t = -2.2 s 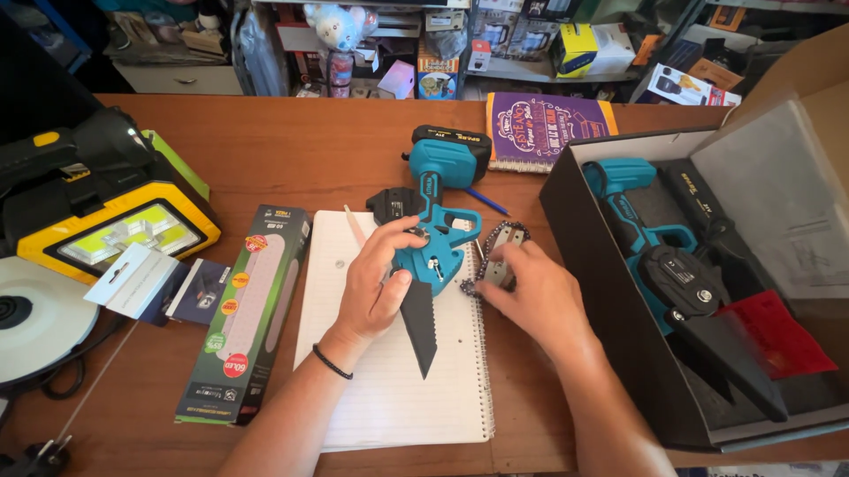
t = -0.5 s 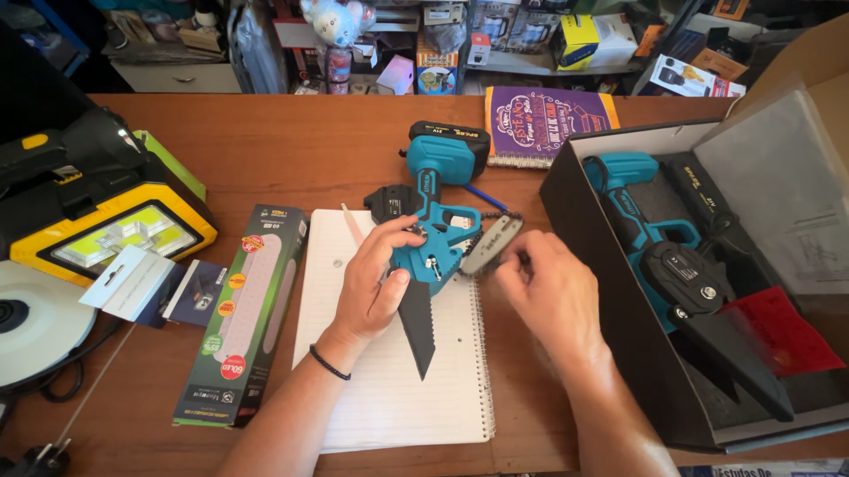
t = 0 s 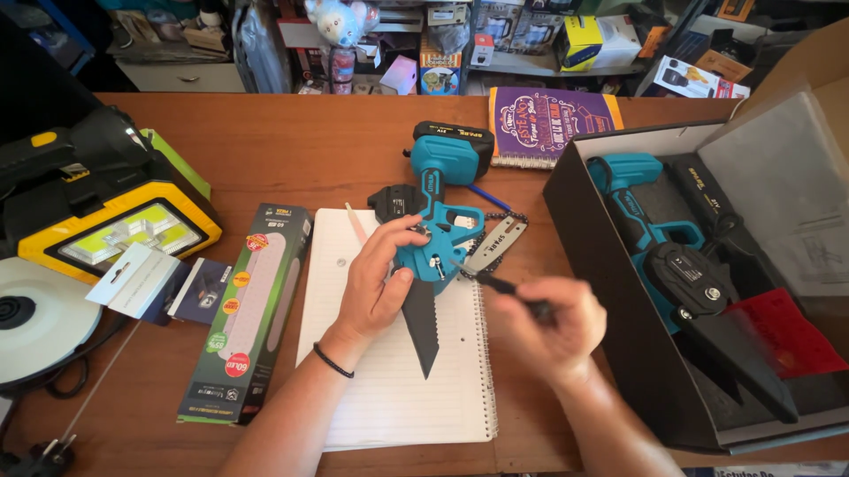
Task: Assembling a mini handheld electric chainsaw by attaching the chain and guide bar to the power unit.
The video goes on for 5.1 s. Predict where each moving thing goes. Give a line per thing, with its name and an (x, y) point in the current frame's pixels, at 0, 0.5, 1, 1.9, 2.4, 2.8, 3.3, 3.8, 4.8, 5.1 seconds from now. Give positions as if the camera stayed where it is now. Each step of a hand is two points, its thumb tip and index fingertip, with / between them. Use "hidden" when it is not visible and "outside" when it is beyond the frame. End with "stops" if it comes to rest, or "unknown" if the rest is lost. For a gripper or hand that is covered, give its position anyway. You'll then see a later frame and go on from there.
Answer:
black-handled screwdriver: (504, 288) (463, 328) (465, 324) (460, 324) (469, 316) (471, 321) (460, 330) (466, 326) stops
right hand: (495, 301)/(528, 292) (464, 341)/(475, 355) (467, 339)/(479, 352) (459, 336)/(456, 339) (463, 340)/(455, 332) (472, 332)/(467, 325) (459, 337)/(455, 333) (459, 334)/(462, 339) (468, 324)/(464, 335) (472, 324)/(464, 339)

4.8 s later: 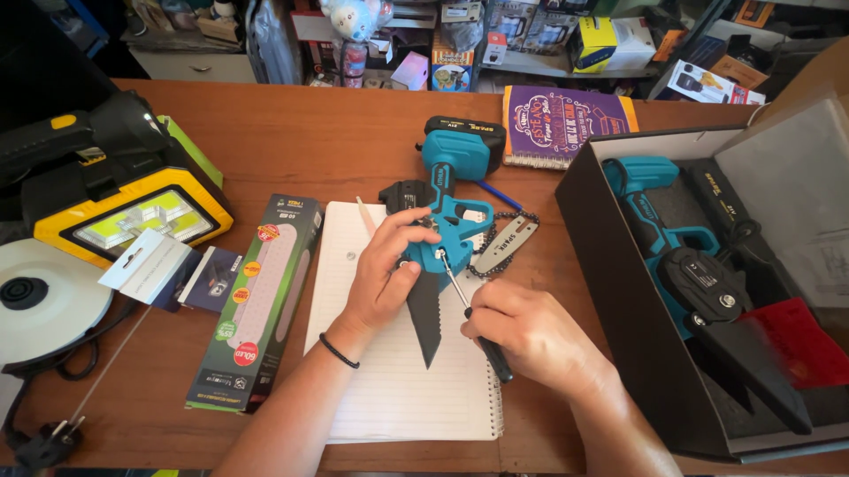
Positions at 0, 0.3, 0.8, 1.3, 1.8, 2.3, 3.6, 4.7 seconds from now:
left hand: (415, 260)/(438, 241) (416, 261)/(438, 243) (415, 259)/(439, 243) (420, 263)/(446, 250) stops
right hand: (477, 320)/(473, 331) (481, 321)/(474, 335) (494, 323)/(469, 322) (493, 324)/(485, 317) (493, 324)/(490, 324) (487, 317)/(491, 316) (487, 328)/(491, 317) (486, 338)/(469, 330)

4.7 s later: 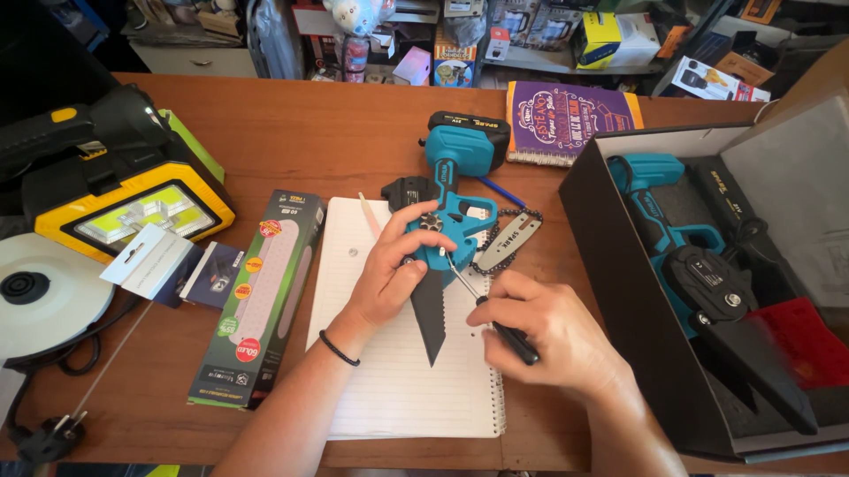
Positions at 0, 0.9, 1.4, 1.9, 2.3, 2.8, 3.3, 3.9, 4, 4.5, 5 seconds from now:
black-handled screwdriver: (488, 309) (491, 308) (485, 312) (486, 313) (489, 307) (493, 303) (489, 306) (494, 301) (494, 301) (484, 310) (501, 283)
left hand: (422, 262)/(451, 250) (424, 260)/(450, 250) (423, 263)/(452, 249) (423, 263)/(445, 249) (427, 259)/(451, 243) (426, 259)/(450, 243) (425, 259)/(449, 243) (426, 258)/(449, 243) (426, 259)/(450, 243) (425, 259)/(448, 240) (424, 261)/(441, 235)
right hand: (490, 335)/(473, 327) (490, 325)/(498, 326) (485, 323)/(482, 335) (488, 322)/(479, 333) (496, 327)/(472, 326) (488, 318)/(496, 317) (489, 322)/(479, 324) (487, 315)/(506, 308) (486, 315)/(496, 309) (477, 316)/(481, 325) (492, 283)/(486, 268)

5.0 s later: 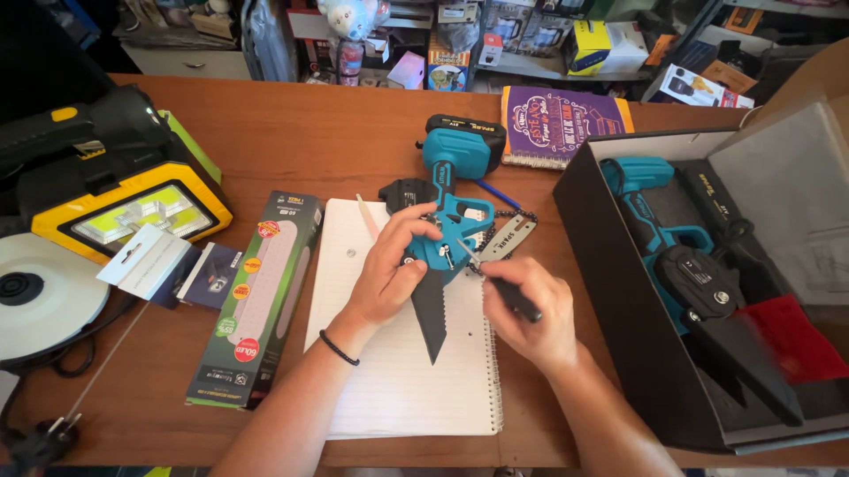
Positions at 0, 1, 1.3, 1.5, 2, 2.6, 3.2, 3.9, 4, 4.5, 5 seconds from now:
teal mini chainsaw power unit: (447, 211) (446, 210) (446, 211) (446, 211) (445, 212) (446, 211) (449, 212) (486, 225) (485, 224) (466, 226) (467, 226)
black-handled screwdriver: (499, 282) (506, 293) (496, 283) (483, 297) (470, 300) (472, 307) (487, 286) (496, 288) (494, 287) (486, 287) (474, 283)
left hand: (423, 261)/(439, 236) (424, 264)/(447, 248) (422, 268)/(447, 250) (421, 268)/(448, 250) (424, 269)/(449, 250) (426, 271)/(453, 249) (429, 270)/(452, 241) (470, 267)/(467, 260) (471, 266)/(468, 259) (456, 261)/(443, 251) (452, 266)/(449, 248)
right hand: (490, 282)/(483, 268) (499, 296)/(501, 288) (498, 282)/(487, 277) (464, 287)/(465, 272) (458, 280)/(456, 270) (460, 279)/(459, 273) (459, 273)/(456, 284) (468, 278)/(468, 294) (467, 279)/(467, 293) (460, 281)/(461, 295) (450, 277)/(450, 287)

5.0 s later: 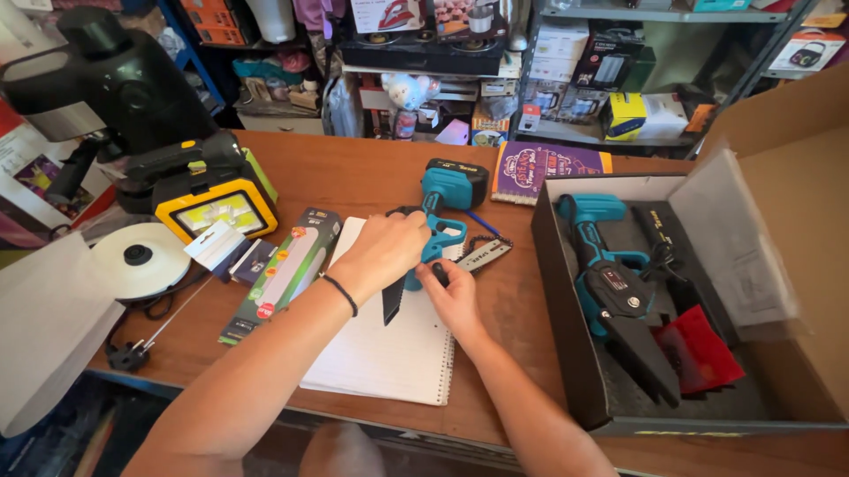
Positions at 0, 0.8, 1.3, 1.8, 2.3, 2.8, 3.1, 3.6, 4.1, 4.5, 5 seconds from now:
teal mini chainsaw power unit: (432, 225) (430, 219) (431, 218) (425, 217) (429, 215) (417, 210) (385, 217) (352, 302) (400, 298) (413, 286) (407, 292)
black-handled screwdriver: (440, 273) (474, 247) (494, 257) (498, 240) (500, 243) (505, 245) (507, 242) (478, 231) (461, 260) (445, 272) (426, 281)
left hand: (419, 254)/(417, 240) (429, 310)/(370, 275) (450, 272)/(393, 251) (446, 258)/(374, 242) (444, 271)/(402, 227) (420, 233)/(399, 219) (381, 235)/(358, 209) (282, 309)/(330, 255) (352, 279)/(362, 268) (366, 198)/(387, 218) (366, 227)/(358, 254)
right hand: (420, 266)/(422, 275) (463, 241)/(460, 235) (499, 232)/(489, 233) (491, 226)/(488, 221) (499, 227)/(487, 228) (503, 228)/(493, 227) (503, 226)/(498, 226) (501, 227)/(479, 230) (444, 277)/(443, 262) (419, 305)/(428, 277) (407, 309)/(418, 294)

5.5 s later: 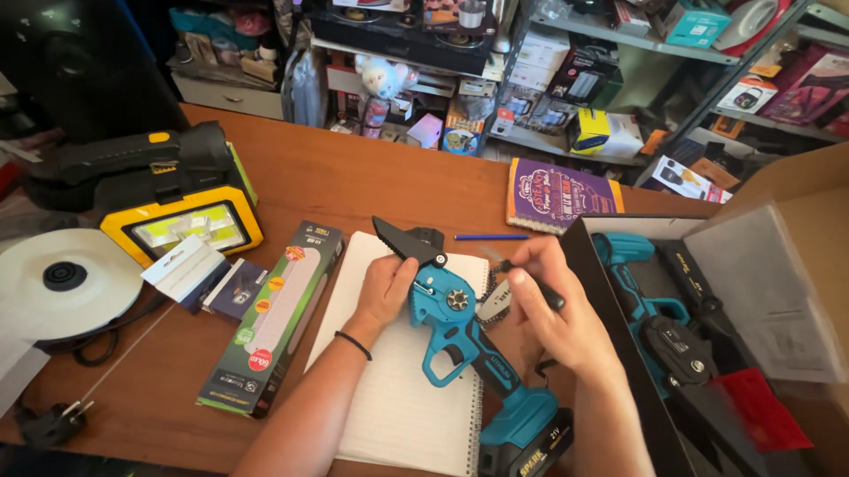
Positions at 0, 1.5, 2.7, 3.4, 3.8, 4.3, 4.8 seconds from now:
black-handled screwdriver: (525, 276) (482, 264) (472, 268) stops
left hand: (414, 257)/(402, 287) (425, 275)/(415, 295) (423, 274)/(418, 281) (421, 272)/(414, 286) (426, 282)/(420, 275) (426, 268)/(414, 286) (421, 275)/(416, 281)
right hand: (517, 276)/(510, 266) (483, 270)/(474, 261) (475, 274)/(466, 263) (475, 269)/(473, 261) stops

